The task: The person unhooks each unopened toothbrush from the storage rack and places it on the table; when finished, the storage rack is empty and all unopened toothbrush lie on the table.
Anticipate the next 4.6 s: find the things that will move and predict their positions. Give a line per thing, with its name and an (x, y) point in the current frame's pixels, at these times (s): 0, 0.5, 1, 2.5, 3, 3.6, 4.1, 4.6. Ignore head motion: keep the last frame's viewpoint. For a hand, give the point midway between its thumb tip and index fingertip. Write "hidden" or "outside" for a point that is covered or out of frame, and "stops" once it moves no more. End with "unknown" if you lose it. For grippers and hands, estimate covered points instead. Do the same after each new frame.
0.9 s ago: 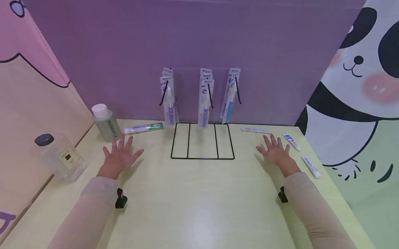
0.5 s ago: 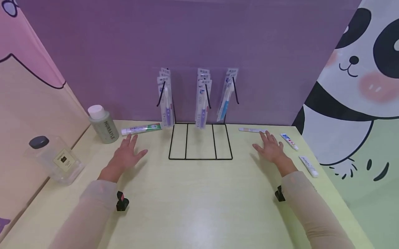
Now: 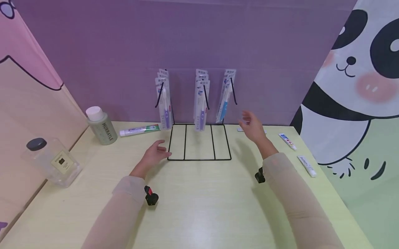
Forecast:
packaged blue toothbrush: (224, 100) (224, 100) (223, 99) (247, 142) (249, 158) (248, 159) (246, 162) (246, 162)
left hand: (162, 146) (166, 152) stops
right hand: (233, 116) (227, 105) (222, 98) (243, 129) (242, 146) (242, 145) (227, 104) (223, 95)

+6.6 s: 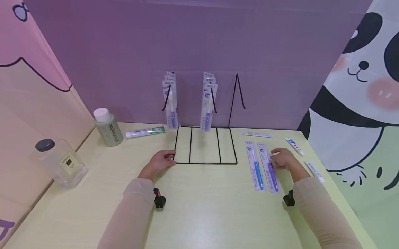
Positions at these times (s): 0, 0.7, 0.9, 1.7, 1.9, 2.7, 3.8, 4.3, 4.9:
packaged purple toothbrush: (268, 167) (268, 155) stops
packaged purple toothbrush: (208, 109) (208, 109) (208, 109) (211, 109) (216, 116) (235, 196) (239, 202) stops
right hand: (261, 154) (216, 120) (209, 110) (209, 107) (214, 112) (229, 178) (217, 131) (206, 102) (206, 99)

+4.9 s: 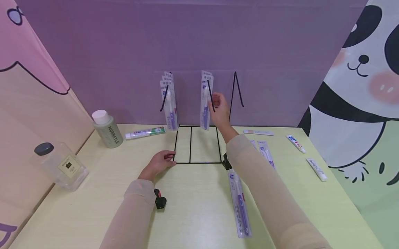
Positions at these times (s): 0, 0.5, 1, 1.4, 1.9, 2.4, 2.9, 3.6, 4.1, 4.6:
packaged purple toothbrush: (206, 104) (213, 116) (214, 171) (220, 194) (222, 201) stops
packaged purple toothbrush: hidden (204, 97) (204, 97) (204, 97) (204, 97) (204, 97) (204, 97) (210, 97) (207, 126) (206, 183)
right hand: (205, 98) (213, 107) (212, 153) (215, 174) (218, 177) (209, 128) (206, 97) (207, 94) (206, 116) (201, 164)

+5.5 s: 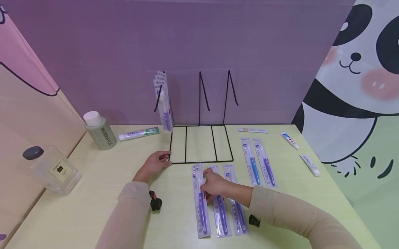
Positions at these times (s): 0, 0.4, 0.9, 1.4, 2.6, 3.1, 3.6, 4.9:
packaged purple toothbrush: (163, 107) (163, 107) (163, 107) (163, 107) (164, 107) (171, 108) (174, 155) (175, 204)
left hand: (166, 157) (166, 157) (166, 157) (166, 156) (156, 111) (161, 112) (165, 150) (166, 189)
right hand: (196, 180) (197, 175) (220, 149) stops

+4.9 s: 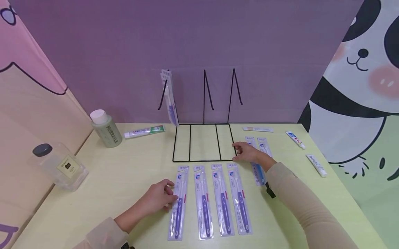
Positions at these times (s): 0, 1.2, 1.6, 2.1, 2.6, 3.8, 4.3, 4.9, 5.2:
packaged purple toothbrush: (170, 101) (169, 101) (169, 102) (168, 104) (172, 106) (160, 166) stops
left hand: (171, 187) (159, 105) (161, 106) (161, 106) (164, 106) (155, 157) (153, 148) (157, 98) (159, 97)

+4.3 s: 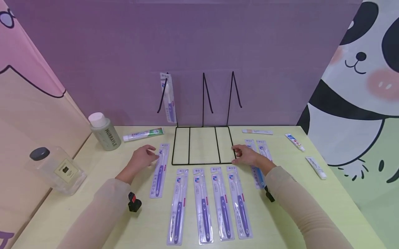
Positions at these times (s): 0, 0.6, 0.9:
left hand: (153, 151) (156, 100) (158, 99)

